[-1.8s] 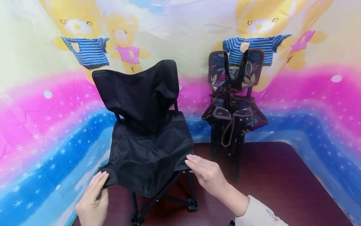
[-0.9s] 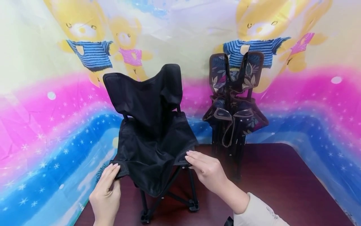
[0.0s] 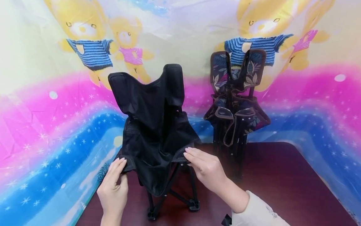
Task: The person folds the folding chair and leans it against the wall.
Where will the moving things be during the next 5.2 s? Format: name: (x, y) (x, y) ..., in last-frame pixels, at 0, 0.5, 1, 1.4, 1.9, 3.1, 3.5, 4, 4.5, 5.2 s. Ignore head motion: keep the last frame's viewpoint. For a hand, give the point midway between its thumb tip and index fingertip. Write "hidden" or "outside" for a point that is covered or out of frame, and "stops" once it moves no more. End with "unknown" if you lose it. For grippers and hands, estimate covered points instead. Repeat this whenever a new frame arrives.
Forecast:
black folding chair: (157, 142) (159, 141) (161, 142) (163, 142) (164, 142) (166, 141) (166, 141) (165, 141) stops
left hand: (125, 165) (129, 161) (134, 159) (138, 157) (144, 156) (152, 152) (154, 150) (152, 151) (151, 151) (145, 154)
right hand: (187, 156) (184, 154) (182, 153) (180, 153) (177, 153) (176, 149) (176, 149) (176, 149) (177, 150) (185, 153)

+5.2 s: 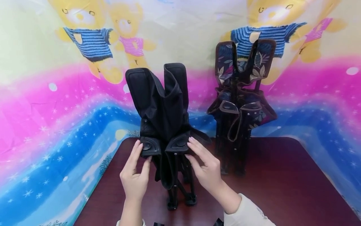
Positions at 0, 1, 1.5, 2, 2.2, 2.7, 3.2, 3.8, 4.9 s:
black folding chair: (166, 135) (166, 135) (166, 135) (166, 135) (166, 135) (166, 134) (166, 134) (167, 133) (168, 127)
left hand: (147, 151) (149, 170) (157, 178) (164, 184) (165, 184) (169, 185) (170, 186) (169, 184) (172, 179)
right hand: (188, 150) (194, 163) (195, 171) (193, 175) (193, 176) (193, 178) (193, 180) (191, 178) (192, 172)

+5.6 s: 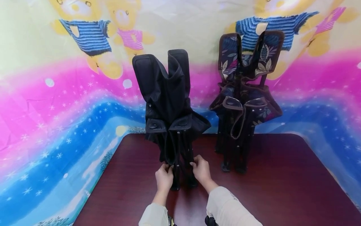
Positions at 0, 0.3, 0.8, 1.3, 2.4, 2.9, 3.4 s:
black folding chair: (170, 118) (171, 117) (171, 114) (172, 110) (174, 102) stops
left hand: (174, 167) (174, 164) (174, 161) (176, 156) (176, 147) (177, 151) (178, 152)
right hand: (193, 162) (193, 161) (193, 158) (195, 153) (196, 145) (199, 147) (202, 153)

